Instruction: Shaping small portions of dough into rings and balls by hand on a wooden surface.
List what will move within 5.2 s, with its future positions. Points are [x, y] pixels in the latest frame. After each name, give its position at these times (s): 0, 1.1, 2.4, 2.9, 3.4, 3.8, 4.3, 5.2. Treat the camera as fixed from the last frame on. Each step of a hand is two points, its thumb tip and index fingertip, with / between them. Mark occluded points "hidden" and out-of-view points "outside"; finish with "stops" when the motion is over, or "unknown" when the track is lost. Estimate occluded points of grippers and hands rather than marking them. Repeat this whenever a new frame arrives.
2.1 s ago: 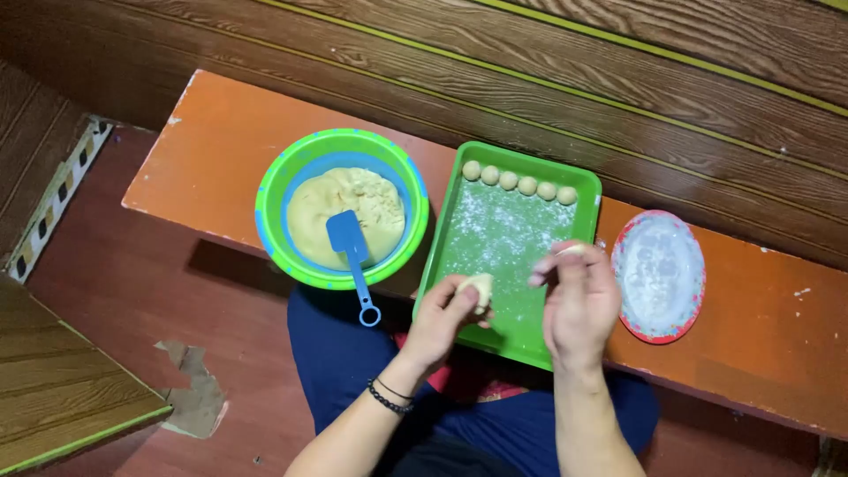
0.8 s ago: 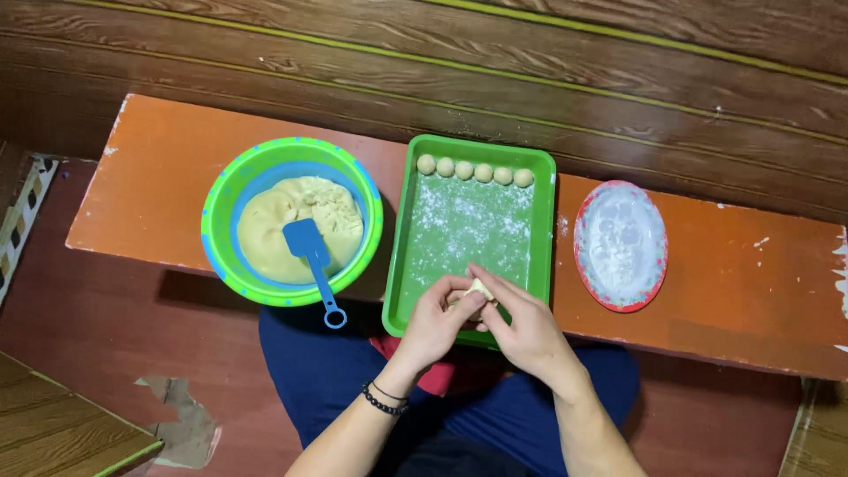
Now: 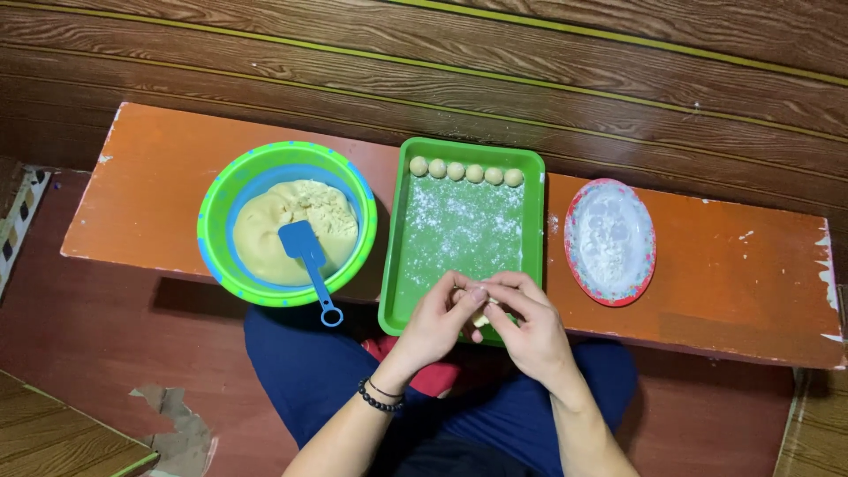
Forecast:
small piece of pale dough: [482, 317] [489, 296] [493, 300] [488, 273] [481, 280] [519, 264] [508, 286] [508, 283]
left hand: [481, 292]/[482, 290] [483, 308]/[483, 288] [468, 291]/[469, 291] [324, 185]/[308, 208] [316, 199]/[314, 204] [325, 199]/[321, 208] [512, 293]/[513, 280] [495, 305]/[508, 302]
right hand: [488, 304]/[478, 288] [487, 310]/[488, 279] [480, 307]/[483, 292] [492, 289]/[492, 263] [485, 293]/[481, 269] [526, 272]/[523, 252] [520, 288]/[520, 274] [524, 259]/[499, 255]

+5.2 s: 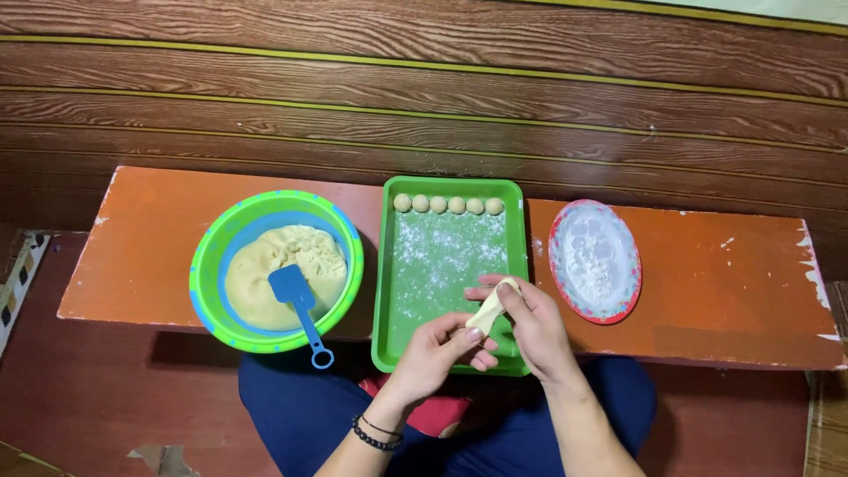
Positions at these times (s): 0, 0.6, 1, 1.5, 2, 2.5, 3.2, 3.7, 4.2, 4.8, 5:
small piece of pale dough: [490, 309] [472, 308] [483, 304] [475, 313] [468, 295] [474, 312] [486, 315] [483, 311] [485, 304] [473, 315] [474, 312]
left hand: [478, 331]/[492, 327] [470, 314]/[480, 315] [470, 320]/[468, 302] [461, 332]/[457, 320] [296, 263]/[295, 233] [473, 325]/[475, 308] [473, 322]/[488, 323] [474, 318]/[489, 313] [471, 314]/[483, 308] [469, 317]/[474, 312] [484, 335]/[475, 316]
right hand: [502, 284]/[479, 282] [473, 329]/[463, 282] [493, 313]/[490, 293] [476, 329]/[483, 300] [476, 303]/[466, 279] [479, 322]/[471, 284] [479, 322]/[460, 299] [486, 306]/[465, 295] [484, 294]/[475, 272] [470, 324]/[464, 298] [476, 312]/[473, 297]

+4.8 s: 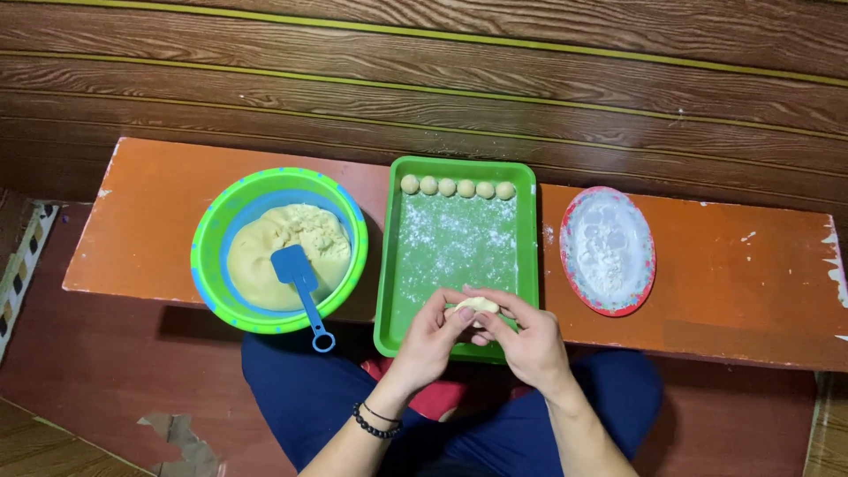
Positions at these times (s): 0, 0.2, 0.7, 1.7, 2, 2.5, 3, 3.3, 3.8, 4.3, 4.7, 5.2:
small piece of pale dough: [477, 306] [478, 303] [474, 301] [468, 307] [469, 312] [477, 324] [481, 310] [478, 300] [472, 298] [470, 298] [461, 304] [468, 308]
left hand: [473, 308]/[478, 302] [487, 327]/[478, 306] [467, 310]/[476, 308] [471, 317]/[477, 304] [468, 313]/[479, 316] [473, 327]/[491, 341] [471, 317]/[481, 343] [485, 322]/[484, 303] [472, 308]/[479, 312] [473, 314]/[484, 311] [470, 314]/[482, 292] [477, 330]/[471, 318]
right hand: [473, 314]/[468, 288] [480, 302]/[478, 286] [483, 302]/[473, 283] [488, 310]/[484, 270] [477, 317]/[474, 299] [473, 336]/[463, 310] [483, 311]/[476, 298] [481, 293]/[471, 282] [473, 296]/[465, 285] [473, 295]/[465, 282] [484, 315]/[477, 274] [474, 302]/[469, 291]

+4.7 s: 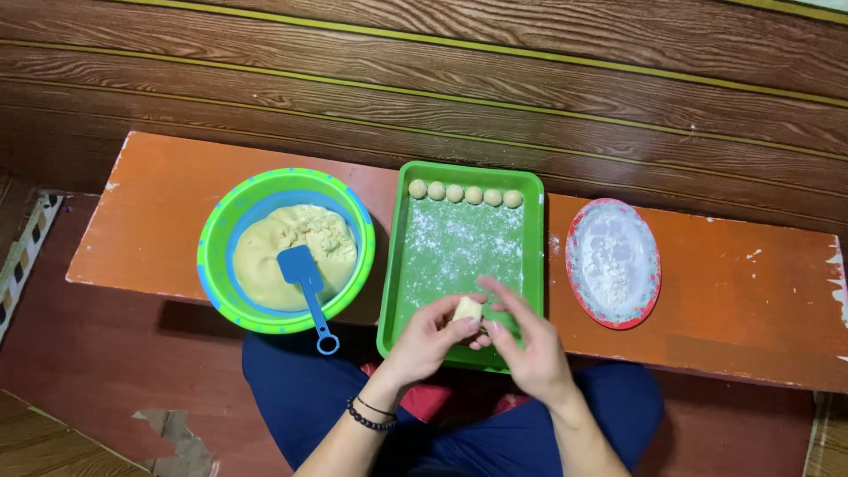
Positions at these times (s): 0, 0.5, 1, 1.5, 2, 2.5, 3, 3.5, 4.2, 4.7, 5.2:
small piece of pale dough: [468, 311] [474, 316] [481, 312] [485, 306] [468, 296] [488, 306] [487, 310] [482, 304] [471, 317] stops
left hand: [477, 323]/[489, 301] [482, 338]/[476, 326] [483, 329]/[483, 319] [471, 324]/[478, 318] [478, 318]/[477, 288] [487, 322]/[486, 307] [479, 331]/[478, 316] [475, 317]/[476, 299] [470, 323]/[475, 295] [480, 327]/[477, 324] [461, 317]/[461, 316]
right hand: [491, 324]/[485, 282] [480, 311]/[476, 298] [489, 298]/[488, 282] [499, 287]/[498, 271] [478, 324]/[465, 301] [493, 303]/[498, 285] [499, 297]/[498, 279] [482, 306]/[495, 293] [472, 331]/[473, 306] [495, 317]/[494, 297] [495, 313]/[491, 296]

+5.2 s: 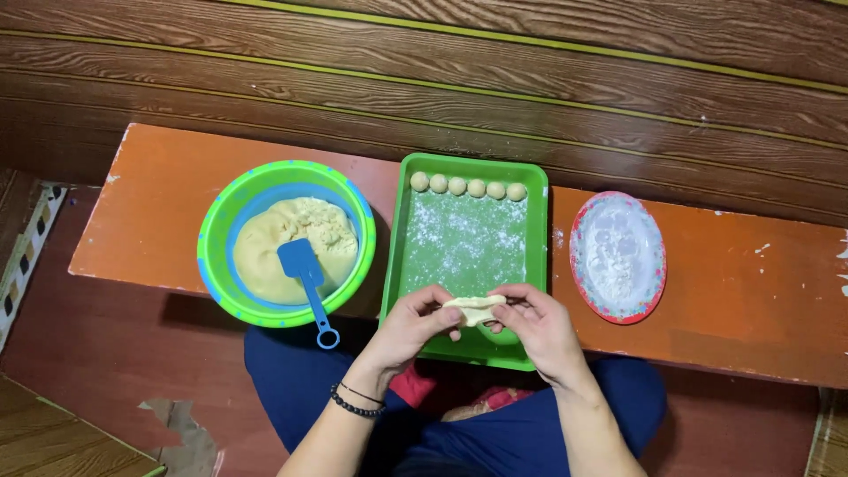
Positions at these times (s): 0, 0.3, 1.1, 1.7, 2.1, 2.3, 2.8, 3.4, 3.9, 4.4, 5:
small piece of pale dough: [476, 309] [481, 289] [484, 308] [485, 315] [489, 304] [486, 289] [481, 305] [479, 308] [489, 306] [485, 278] [482, 301]
left hand: [462, 312]/[462, 311] [462, 296]/[465, 285] [481, 315]/[485, 305] [470, 317]/[476, 314] [465, 306]/[474, 298] [466, 294]/[472, 277] [474, 313]/[484, 295] [473, 306]/[478, 294] [486, 319]/[485, 300] [465, 288]/[454, 261] [474, 307]/[480, 290]
right hand: [496, 307]/[492, 290] [512, 298]/[504, 278] [490, 320]/[491, 294] [501, 318]/[501, 300] [508, 308]/[508, 289] [501, 315]/[508, 283] [501, 324]/[506, 284] [481, 318]/[481, 294] [507, 302]/[506, 283] [515, 285]/[518, 262] [484, 309]/[483, 286]

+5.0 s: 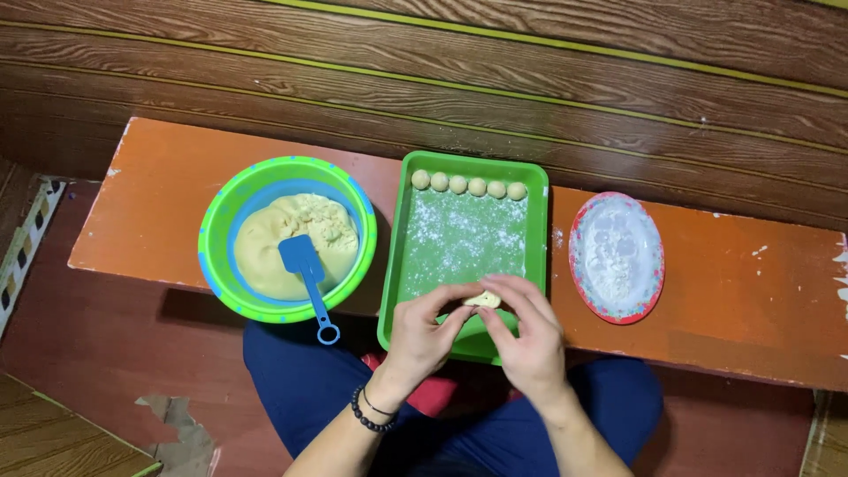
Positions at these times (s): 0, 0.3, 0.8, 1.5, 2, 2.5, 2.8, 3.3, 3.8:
small piece of pale dough: [482, 299] [479, 298] [478, 294] [474, 286] [480, 298] [488, 302] [484, 298] [482, 279] [483, 296]
left hand: [475, 306]/[480, 289] [470, 302]/[469, 282] [458, 297]/[459, 274] [478, 297]/[475, 275] [489, 322]/[479, 282] [477, 299]/[481, 288] [474, 313]/[476, 283] [460, 290]/[465, 266] [480, 306]/[483, 285]
right hand: [484, 307]/[484, 284] [484, 310]/[485, 289] [497, 301]/[503, 278] [514, 312]/[526, 277] [484, 307]/[487, 286] [499, 306]/[500, 284] [504, 304]/[505, 283] [512, 299]/[519, 263] [489, 319]/[488, 282]

